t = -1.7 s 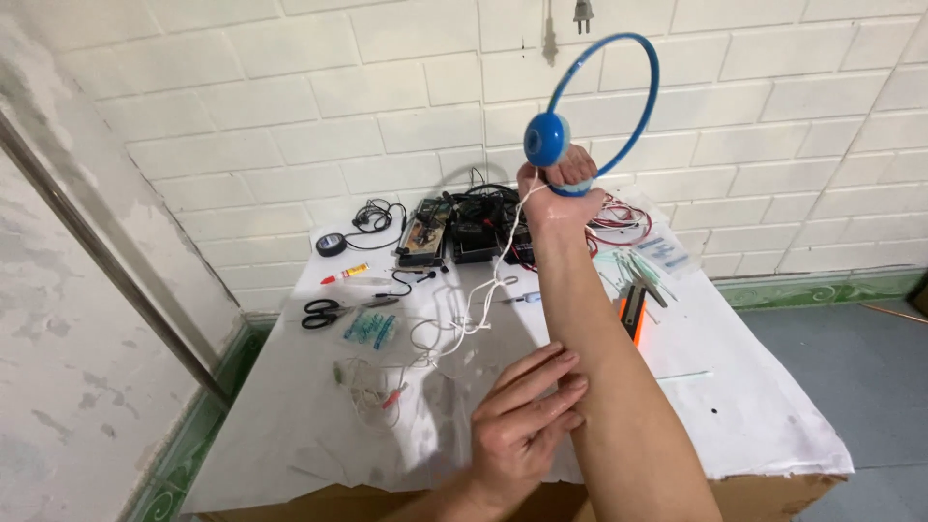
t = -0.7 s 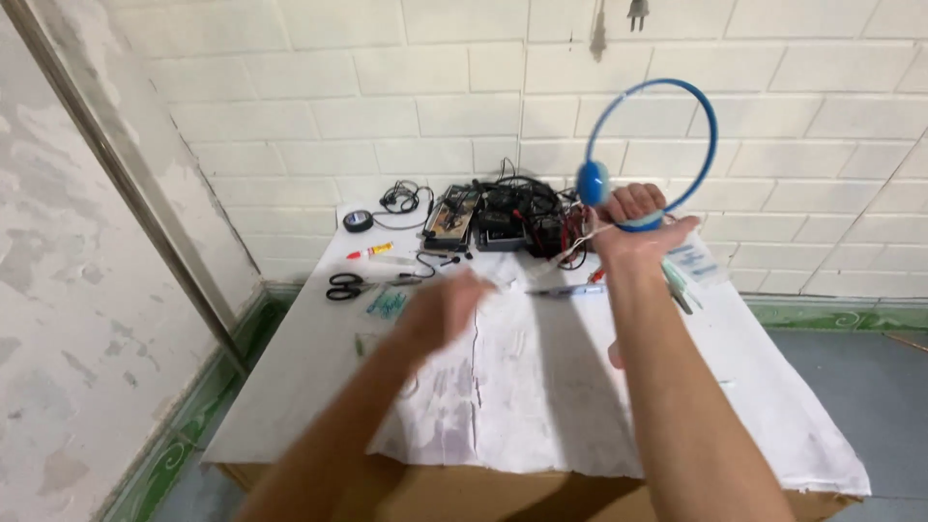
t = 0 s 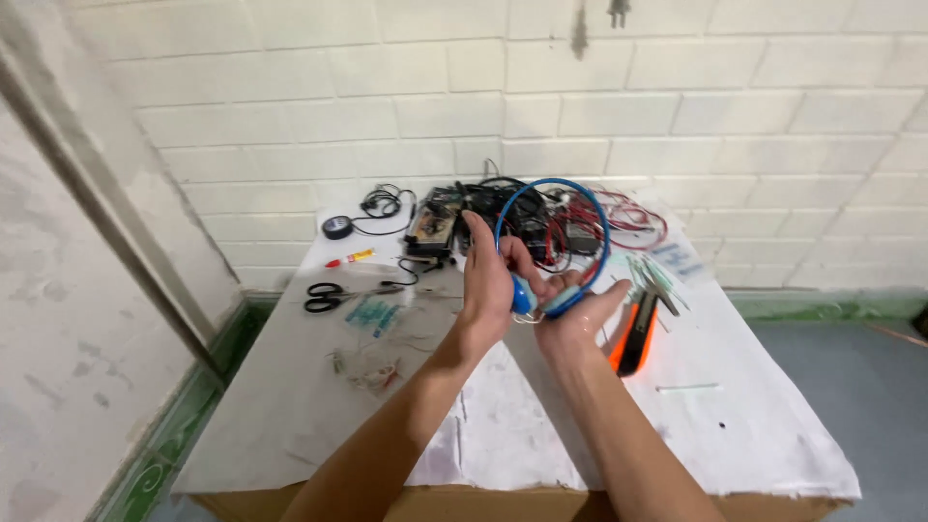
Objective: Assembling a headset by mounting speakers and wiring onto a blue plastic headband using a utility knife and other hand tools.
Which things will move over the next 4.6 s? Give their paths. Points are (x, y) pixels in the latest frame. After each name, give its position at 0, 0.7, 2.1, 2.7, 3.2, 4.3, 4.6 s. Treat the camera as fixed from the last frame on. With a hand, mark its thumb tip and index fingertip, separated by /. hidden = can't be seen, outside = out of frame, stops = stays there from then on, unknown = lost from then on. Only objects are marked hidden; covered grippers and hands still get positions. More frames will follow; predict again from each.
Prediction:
blue headphones: (552, 252) (540, 253) (530, 228) (585, 239) (570, 211) (603, 196) (625, 224)
white headphone cable: (522, 319) (474, 310) (501, 314) (484, 329) (469, 342) (460, 300) (516, 305)
left hand: (463, 214)/(527, 270) (510, 197)/(517, 224) (459, 202)/(489, 213) (509, 217)/(542, 242) (429, 390)/(418, 336) (438, 268)/(451, 264) (512, 298)/(503, 290)
right hand: (630, 282)/(586, 293) (801, 368)/(776, 358) outside/(925, 471) (725, 338)/(738, 312) (592, 226)/(585, 221) (621, 244)/(603, 241) (622, 243)/(604, 242)

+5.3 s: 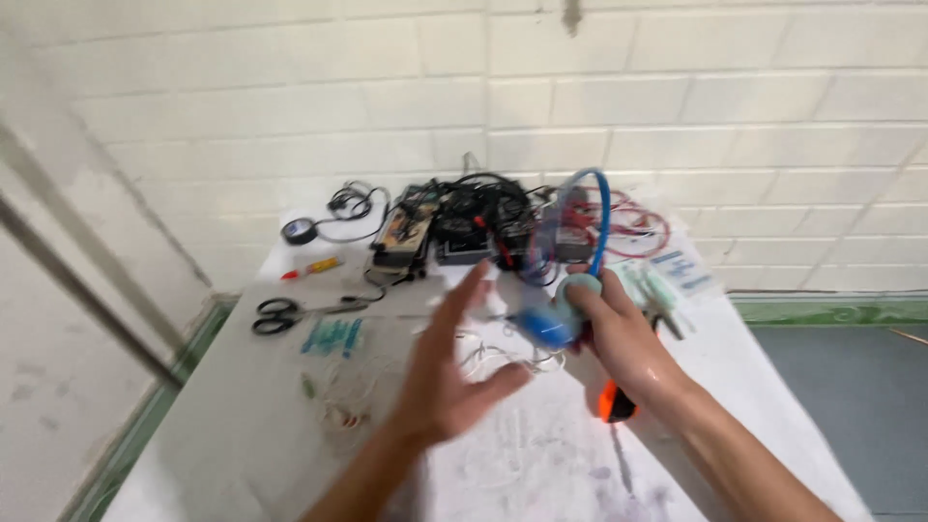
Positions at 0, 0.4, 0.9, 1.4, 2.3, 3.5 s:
blue headphones: (568, 264) (494, 277) (550, 321) (553, 279) (610, 244) (603, 170)
orange and black utility knife: (619, 394) (619, 394) (619, 394) (619, 394) (619, 394) (803, 376)
left hand: (526, 372)/(489, 271) (457, 298)/(457, 271) (547, 363)/(559, 403) (538, 323)/(485, 302) (623, 313)/(627, 262) (584, 280)/(608, 228)
right hand: (581, 287)/(566, 277) (563, 310)/(527, 302) (653, 272)/(635, 349) (681, 269)/(611, 302) (727, 242)/(622, 246) (778, 401)/(819, 375)

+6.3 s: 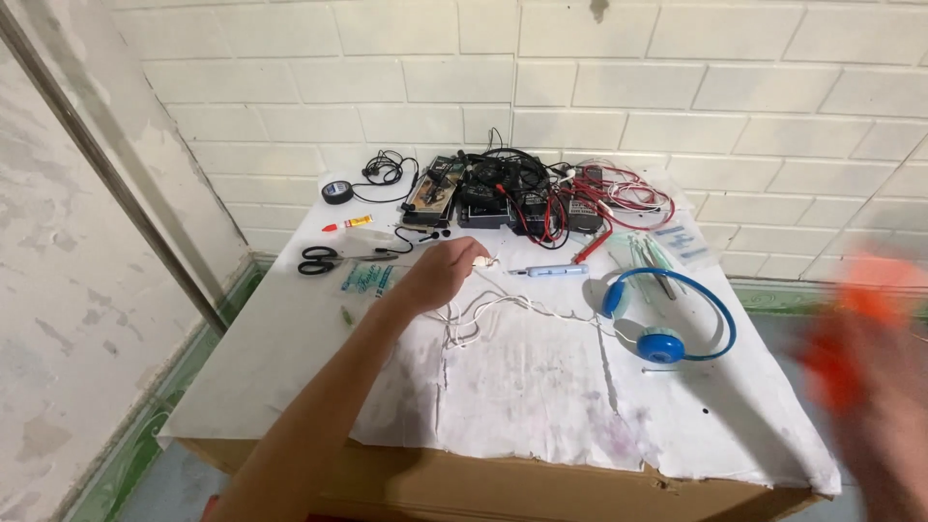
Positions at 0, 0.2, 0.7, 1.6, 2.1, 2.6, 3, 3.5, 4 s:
orange and black utility knife: (858, 322) (580, 252) (543, 275) (557, 258) (552, 251) (573, 245) (574, 261) (552, 297) (552, 296)
white headphone cable: (478, 307) (473, 301) (459, 296) (478, 306) (486, 302) (497, 295) (481, 287) stops
small white plastic casing piece: (484, 262) (476, 264) (465, 246) (502, 259) (516, 263) (518, 271) (492, 237) (493, 233) (498, 232)
left hand: (473, 252)/(487, 263) (469, 265)/(482, 263) (449, 238)/(470, 242) (492, 264)/(494, 266) (509, 265)/(507, 266) (511, 268)/(514, 278) (488, 246)/(488, 246) (487, 239)/(487, 236) (488, 238)/(490, 237)
right hand: (776, 304)/(773, 276) (570, 243)/(575, 227) (538, 250)/(525, 276) (524, 286)/(551, 263) (531, 285)/(542, 270) (559, 276)/(567, 259) (552, 248)/(561, 287) (530, 269)/(539, 306) (532, 270)/(539, 306)

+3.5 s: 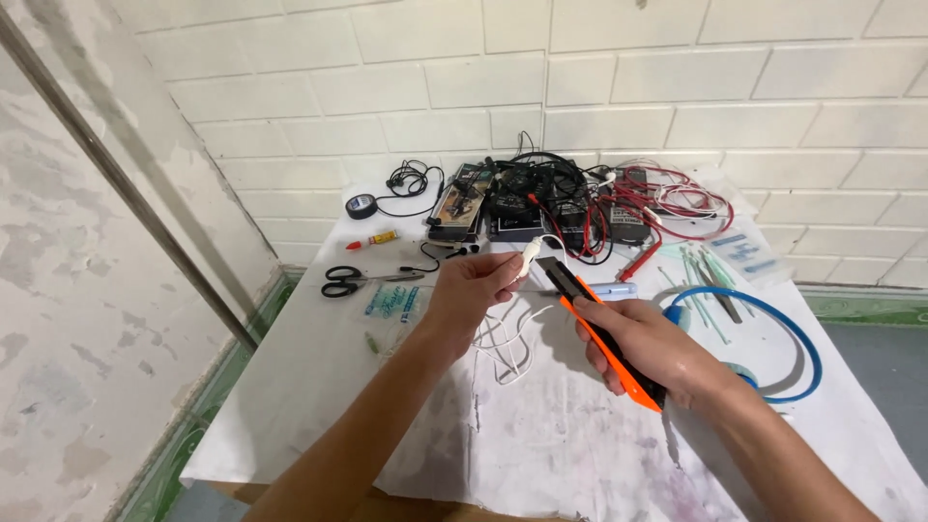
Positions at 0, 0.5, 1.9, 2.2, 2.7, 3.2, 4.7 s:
orange and black utility knife: (602, 335) (601, 334) (647, 271) (610, 274) (614, 271) (616, 276) (636, 288)
white headphone cable: (510, 322) (511, 321) (540, 333) (540, 337) (547, 331) (547, 332) (531, 339)
small white plastic casing piece: (529, 257) (534, 256) (562, 296) (566, 302) (570, 292) (574, 295) hidden
left hand: (522, 264)/(522, 259) (524, 263)/(525, 260) (548, 285)/(551, 305) (553, 293)/(557, 323) (566, 292)/(568, 285) (564, 302)/(572, 292) (504, 322)/(504, 308)
right hand: (575, 302)/(586, 344) (577, 303)/(586, 344) (619, 285)/(637, 292) (593, 316)/(607, 306) (587, 304)/(608, 312) (588, 305)/(619, 326) (603, 321)/(627, 329)

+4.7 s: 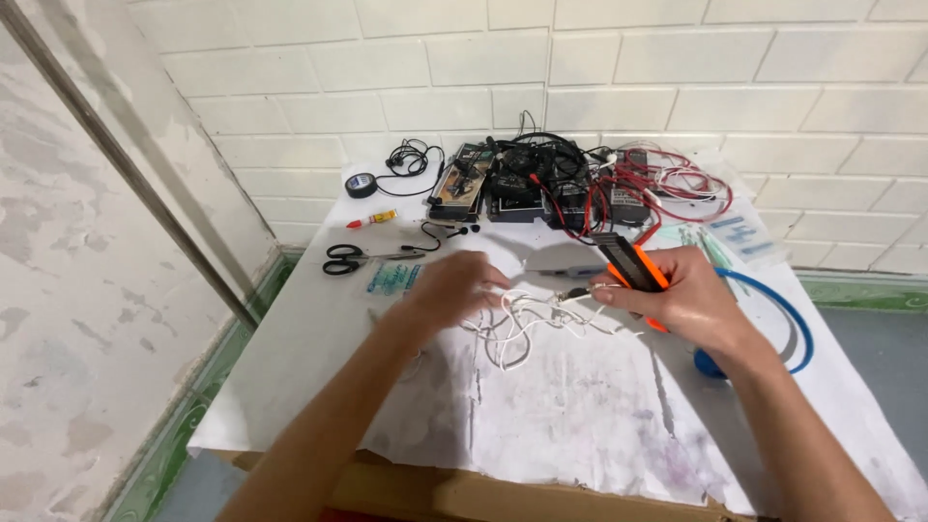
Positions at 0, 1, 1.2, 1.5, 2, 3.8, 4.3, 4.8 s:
orange and black utility knife: (634, 270) (882, 322) (893, 444) (841, 469) (825, 463) (508, 284) stops
white headphone cable: (529, 319) (544, 340) (547, 340) (517, 343) stops
left hand: (503, 302)/(503, 289) (550, 332)/(545, 333) (567, 344)/(537, 341) (701, 520)/(712, 412) outside/(716, 459) outside unknown
right hand: (601, 300)/(623, 308) (882, 354)/(902, 342) (888, 465)/(880, 431) (863, 497)/(814, 445) (837, 496)/(798, 432) (404, 400)/(378, 388) outside unknown

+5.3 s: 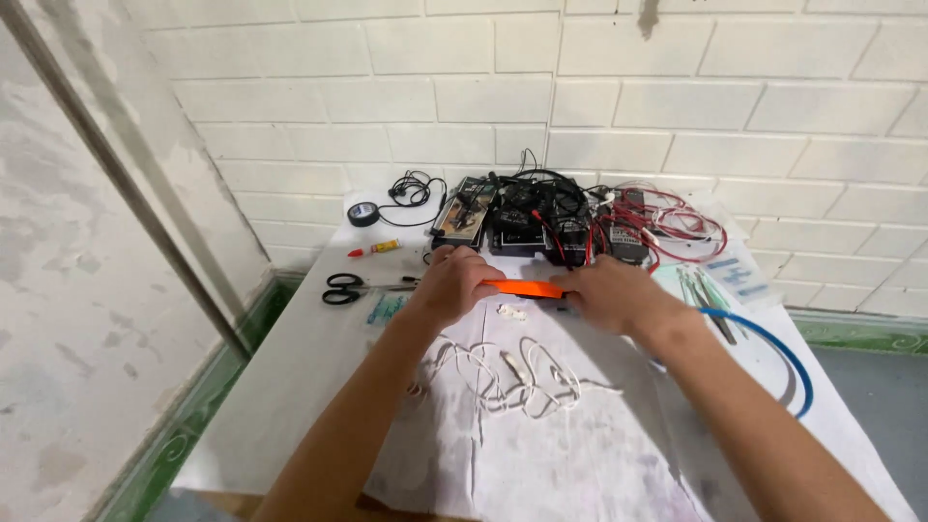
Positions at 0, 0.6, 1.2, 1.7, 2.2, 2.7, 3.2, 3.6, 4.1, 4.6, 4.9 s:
blue headphones: (754, 362) (754, 362) (754, 362) (754, 362) (754, 362) (754, 362) (754, 362) (731, 403) (790, 419) (732, 432) (747, 437)
white headphone cable: (515, 377) (515, 377) (532, 378) (527, 367) (566, 376) (504, 394) (490, 358) (496, 359) (494, 373) (492, 377) (485, 365)
small white plastic casing piece: (510, 312) (509, 306) (584, 344) (600, 315) (594, 335) (588, 355) (582, 373) (725, 424) (846, 467) hidden hidden
left hand: (501, 289)/(502, 279) (495, 294)/(499, 286) (507, 381)/(515, 366) (519, 358)/(525, 346) (507, 423)/(518, 401) (419, 426)/(399, 407) (357, 408)/(367, 348) (345, 394)/(375, 342) (326, 372)/(342, 316) (344, 419)/(343, 353) (316, 363)/(338, 347)
right hand: (572, 300)/(556, 298) (526, 319)/(528, 310) (600, 349)/(600, 341) (597, 348)/(589, 328) (618, 363)/(613, 367) (570, 435)/(568, 409) (572, 417)/(574, 372) (803, 492)/(790, 473) (860, 520)/(833, 493) (717, 446)/(696, 410) (550, 428)/(544, 385)

